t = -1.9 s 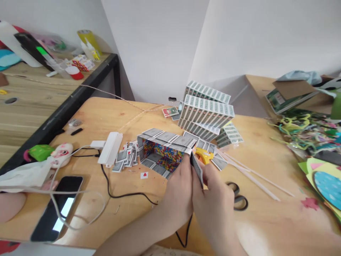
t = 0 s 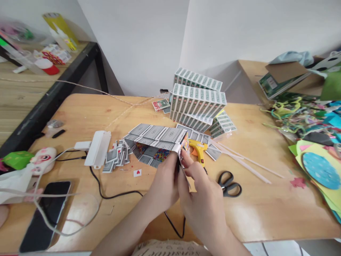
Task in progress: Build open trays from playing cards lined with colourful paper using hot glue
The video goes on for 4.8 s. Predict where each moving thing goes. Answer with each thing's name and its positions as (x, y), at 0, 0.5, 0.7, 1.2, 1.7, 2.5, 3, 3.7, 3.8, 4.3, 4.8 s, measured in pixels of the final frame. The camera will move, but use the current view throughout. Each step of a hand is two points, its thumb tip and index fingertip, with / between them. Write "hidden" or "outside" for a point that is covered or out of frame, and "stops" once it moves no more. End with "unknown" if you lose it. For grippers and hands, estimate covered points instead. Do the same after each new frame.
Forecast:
playing-card tray with colourful paper lining: (157, 145) (160, 142) (163, 141) (161, 141) (162, 139) (159, 142) (160, 142) (174, 138) (175, 138) (168, 137) (163, 138)
left hand: (185, 168)/(188, 161) (176, 160)/(183, 145) (177, 161)/(184, 145) (181, 156)/(184, 154) (178, 155)/(183, 156) (180, 160)/(183, 166) unknown
right hand: (184, 173)/(181, 156) (193, 153)/(196, 152) (191, 149)/(193, 143) (188, 153)/(191, 151) (188, 154)/(191, 155) (181, 175)/(179, 157) (181, 181)/(178, 160) (195, 164)/(195, 166) (195, 165)/(196, 170) (195, 165)/(197, 171) (194, 165)/(191, 162)

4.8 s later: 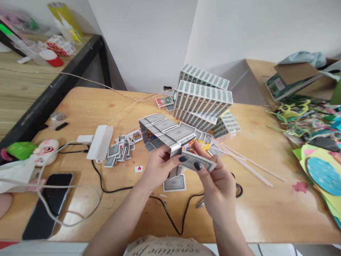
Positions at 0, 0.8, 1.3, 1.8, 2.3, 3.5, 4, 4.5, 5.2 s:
playing-card tray with colourful paper lining: (167, 134) (171, 133) (172, 134) (173, 135) (183, 134) (173, 134) (171, 135) (167, 134) (168, 133)
left hand: (186, 158)/(184, 149) (181, 152)/(189, 155) (183, 151)/(186, 163) (187, 155)/(191, 160) (190, 153)/(196, 159) (188, 152)/(191, 156) (180, 153)/(184, 154) (175, 159)/(181, 153) (180, 157)/(182, 155)
right hand: (198, 164)/(195, 160) (187, 166)/(187, 165) (188, 170)/(183, 158) (197, 160)/(200, 169) (201, 158)/(208, 170) (199, 157)/(200, 169) (192, 158)/(196, 167) (187, 153)/(193, 165) (191, 151)/(197, 162)

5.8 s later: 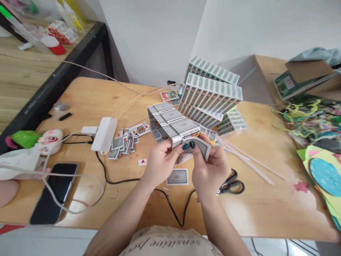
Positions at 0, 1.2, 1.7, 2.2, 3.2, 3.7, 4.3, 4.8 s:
playing-card tray with colourful paper lining: (174, 126) (164, 126) (166, 126) (165, 126) (162, 126) (166, 124) (164, 124) (163, 125)
left hand: (185, 145)/(187, 147) (170, 139)/(170, 129) (169, 134)/(170, 128) (169, 131)/(171, 129) (173, 138)/(171, 135) (175, 145)/(167, 140) (176, 143)/(172, 138) (173, 144)/(170, 139)
right hand: (196, 147)/(203, 159) (176, 133)/(183, 139) (176, 137)/(183, 146) (177, 136)/(187, 147) (177, 138)/(188, 150) (180, 136)/(189, 147) (181, 140)/(189, 152) (181, 138)/(187, 149)

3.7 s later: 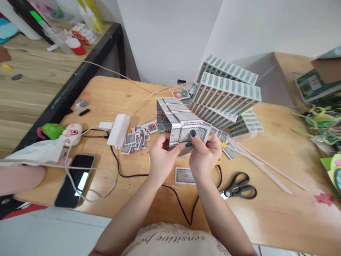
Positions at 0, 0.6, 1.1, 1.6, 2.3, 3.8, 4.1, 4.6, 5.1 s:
left hand: (187, 143)/(179, 138) (189, 141)/(184, 136) (186, 143)/(183, 137) (185, 141)/(182, 137) (182, 143)/(181, 141) (180, 136)/(178, 145) (183, 141)/(179, 145) (183, 141)/(184, 141) (180, 138)/(182, 129)
right hand: (194, 135)/(203, 146) (195, 139)/(203, 151) (194, 137)/(200, 148) (194, 137)/(200, 149) (193, 138)/(200, 150) (193, 138)/(197, 149) (196, 134)/(199, 147) (194, 135)/(199, 146) (192, 138)/(195, 149)

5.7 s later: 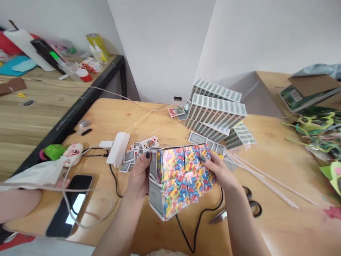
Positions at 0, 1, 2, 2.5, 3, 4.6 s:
playing-card tray with colourful paper lining: (182, 178) (189, 181) (190, 183) (189, 181) (191, 183) (180, 181)
left hand: (152, 151)/(161, 154) (162, 162)/(164, 168) (160, 162)/(163, 158) (164, 162)/(164, 155) (165, 163)/(166, 156) (168, 148)/(170, 154)
right hand: (202, 158)/(197, 149) (209, 173)/(213, 160) (206, 171)/(211, 158) (206, 170)/(211, 159) (207, 171)/(211, 161) (195, 189)/(203, 192)

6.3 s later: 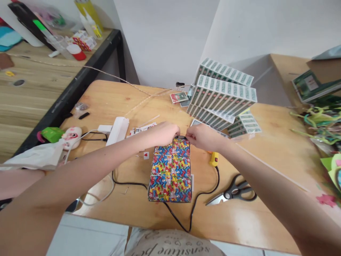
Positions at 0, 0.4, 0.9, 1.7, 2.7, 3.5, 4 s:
left hand: (173, 136)/(178, 139) (170, 137)/(175, 140) (171, 137)/(176, 139) (174, 142)/(176, 139) stops

